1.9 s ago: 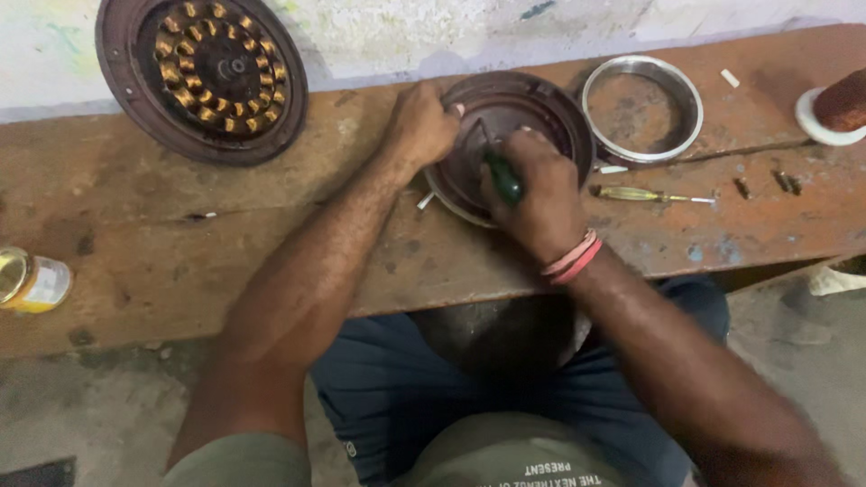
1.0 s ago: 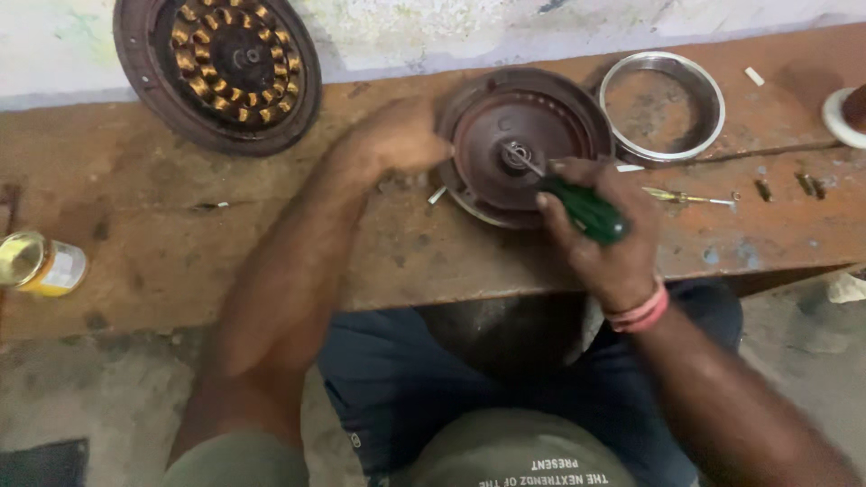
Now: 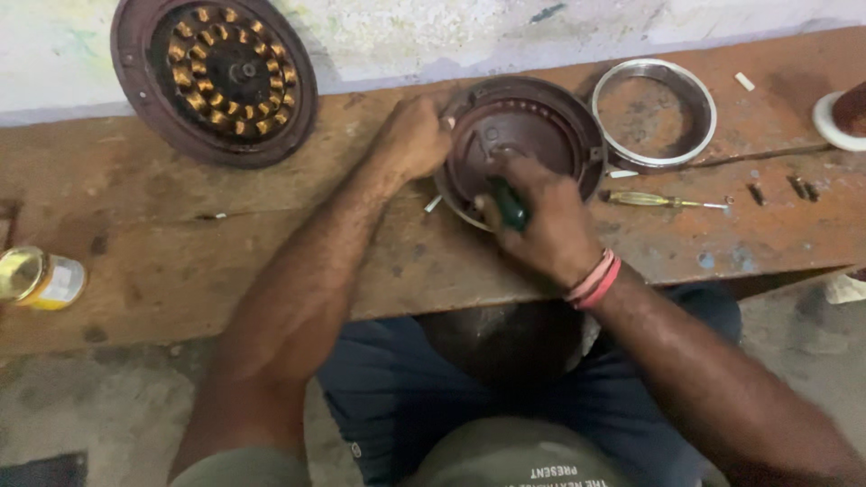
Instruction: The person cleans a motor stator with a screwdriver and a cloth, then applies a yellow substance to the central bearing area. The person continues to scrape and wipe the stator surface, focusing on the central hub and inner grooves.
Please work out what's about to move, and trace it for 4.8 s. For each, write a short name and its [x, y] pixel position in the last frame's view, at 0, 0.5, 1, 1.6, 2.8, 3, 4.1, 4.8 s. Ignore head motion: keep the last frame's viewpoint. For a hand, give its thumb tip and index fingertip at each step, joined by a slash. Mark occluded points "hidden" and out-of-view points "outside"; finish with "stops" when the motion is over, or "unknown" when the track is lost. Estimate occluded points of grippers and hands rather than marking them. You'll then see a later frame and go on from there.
round maroon and cream fan motor cover: [520, 154] [516, 148] [517, 152] [519, 154] [512, 112] [505, 126] [547, 147] [545, 142]
green-handled screwdriver: [501, 192] [497, 208] [480, 230] [632, 190] [702, 224] [697, 221] [706, 225] [681, 229]
left hand: [450, 117]/[461, 93] [449, 117]/[458, 98] [448, 118]/[454, 97] [489, 100]/[470, 69] [446, 75]/[466, 69] [442, 87]/[463, 79] [526, 213]/[530, 206] [588, 222]/[592, 205]
right hand: [479, 206]/[488, 168] [478, 214]/[481, 168] [469, 227]/[472, 175] [595, 198]/[619, 156] [667, 225]/[693, 198] [667, 223]/[690, 199] [685, 226]/[704, 205] [746, 225]/[688, 216]

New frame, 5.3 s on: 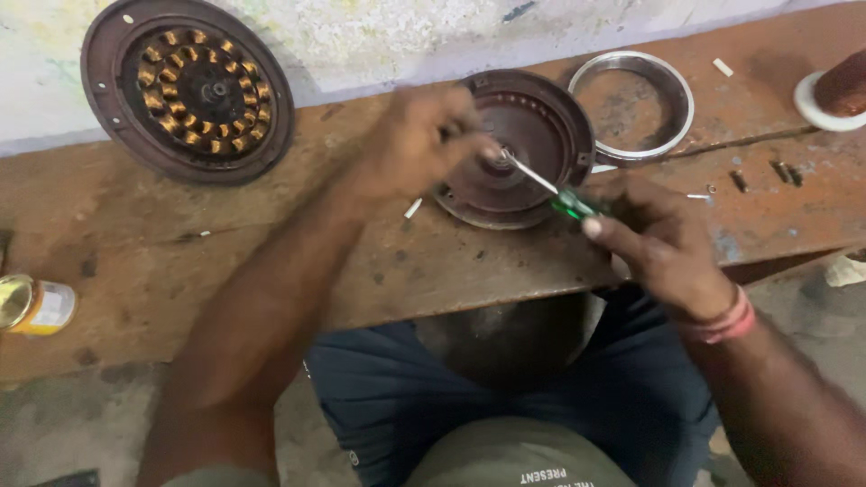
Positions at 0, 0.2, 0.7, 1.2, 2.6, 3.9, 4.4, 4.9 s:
green-handled screwdriver: [570, 203] [624, 124] [616, 138] [626, 154] [590, 115] [582, 115] [598, 118] [596, 130]
left hand: [487, 143]/[473, 145] [381, 34]/[361, 45] [468, 116]/[447, 91] [472, 116]/[450, 89] [474, 117]/[454, 93] [474, 118]/[454, 97] [477, 118]/[454, 90] [481, 114]/[461, 80]
right hand: [590, 227]/[583, 204] [635, 143]/[638, 136] [618, 151]/[613, 137] [632, 174]/[627, 152] [597, 129]/[603, 124] [584, 122]/[594, 127] [596, 127]/[612, 122] [593, 134]/[605, 128]

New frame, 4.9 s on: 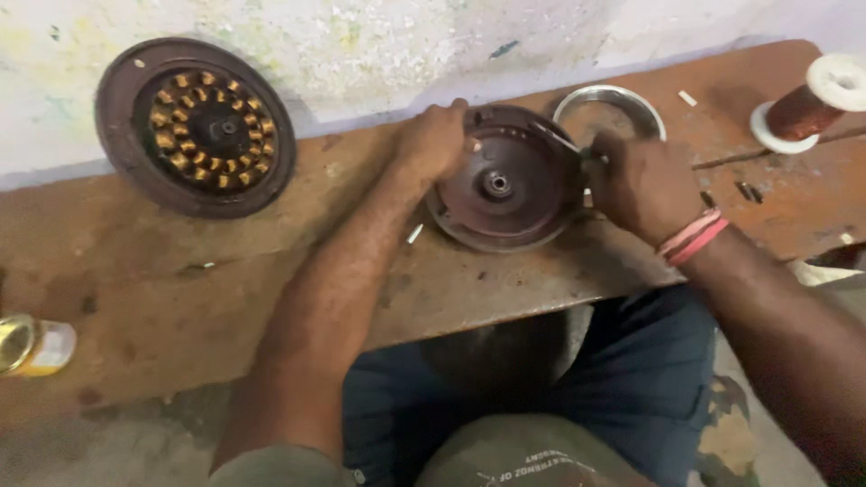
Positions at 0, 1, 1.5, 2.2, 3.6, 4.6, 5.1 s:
round maroon and cream fan motor cover: [503, 179] [488, 145] [517, 149] [494, 143] hidden hidden hidden
green-handled screwdriver: [589, 157] [651, 191] [644, 206] [598, 203] [596, 183] [592, 181] [563, 205]
left hand: [477, 143]/[457, 112] [489, 100]/[486, 69] [577, 107]/[554, 72] [532, 92]/[521, 88] unknown
right hand: [587, 160]/[596, 155] [648, 208]/[645, 201] [637, 224]/[630, 196] [604, 226]/[599, 201] [559, 181]/[559, 181] [565, 170]/[561, 166] [541, 190]/[542, 183]

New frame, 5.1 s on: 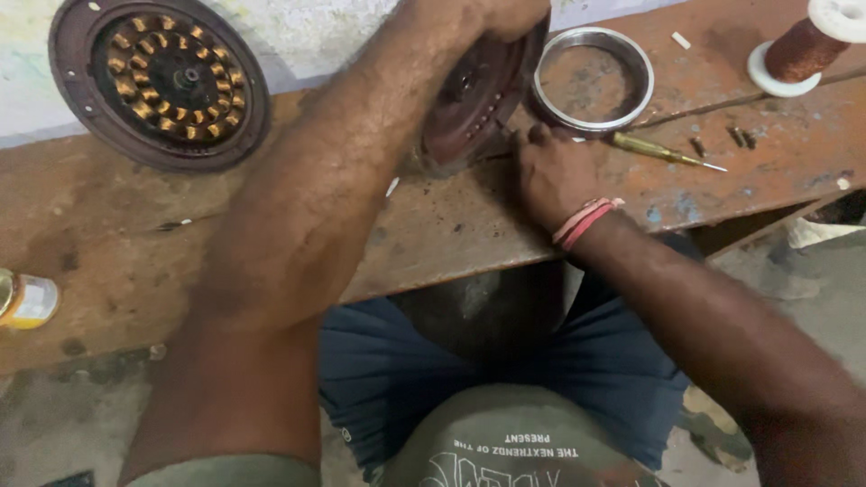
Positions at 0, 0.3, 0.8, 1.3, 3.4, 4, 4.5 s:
green-handled screwdriver: [555, 162] [576, 131] [588, 126] [558, 162] stops
right hand: [532, 146]/[533, 140] [564, 128]/[560, 121] [545, 129]/[540, 121] [539, 143]/[529, 127] [528, 172]/[534, 157] [519, 167]/[526, 155] [525, 157]/[531, 156]

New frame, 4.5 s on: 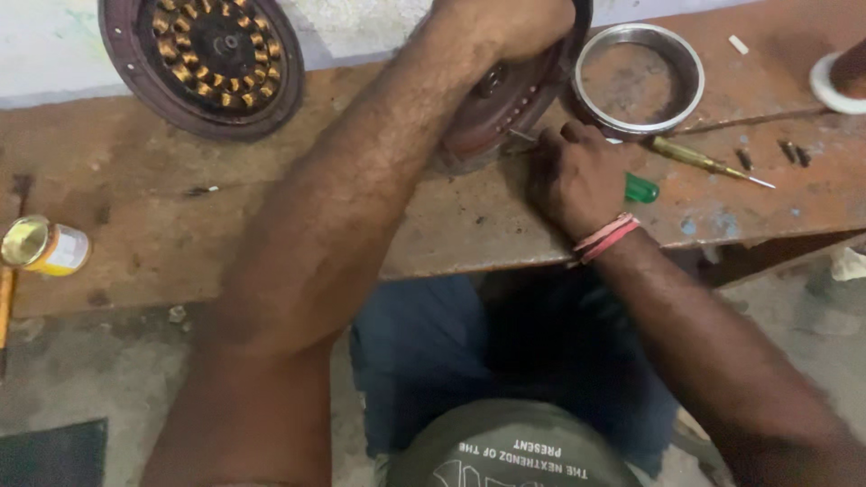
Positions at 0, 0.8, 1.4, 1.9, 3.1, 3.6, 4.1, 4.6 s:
round maroon and cream fan motor cover: hidden [504, 84] [493, 74] [491, 84] [459, 81] [462, 119] [460, 123] [459, 129]
green-handled screwdriver: [585, 162] [591, 156] [557, 181] [595, 147] [672, 124] [683, 160] stops
right hand: [539, 153]/[545, 153] [554, 150]/[558, 147] [520, 174]/[523, 165] [538, 157]/[537, 147] [655, 125]/[662, 116] [519, 279]/[517, 265] [500, 259]/[498, 246] [475, 293]/[469, 277]

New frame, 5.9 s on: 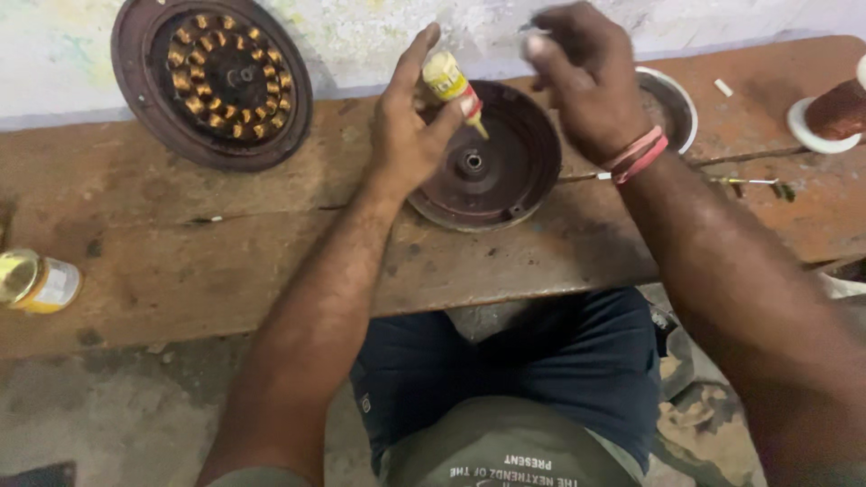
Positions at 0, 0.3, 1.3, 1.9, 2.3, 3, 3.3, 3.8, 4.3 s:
small yellow squeeze bottle with nozzle: [452, 88] [449, 99] [477, 113] [468, 115] [469, 112] [475, 120] [478, 121] [466, 112] [471, 118]
left hand: [467, 104]/[438, 35] [459, 104]/[442, 68] [491, 123]/[471, 84] [482, 120]/[468, 86] [484, 118]/[468, 90] [490, 124]/[472, 99] [497, 122]/[474, 105] [482, 116]/[462, 91] [490, 123]/[468, 96]
right hand: [525, 57]/[534, 37] [565, 94]/[573, 85] [554, 98]/[565, 92] stops

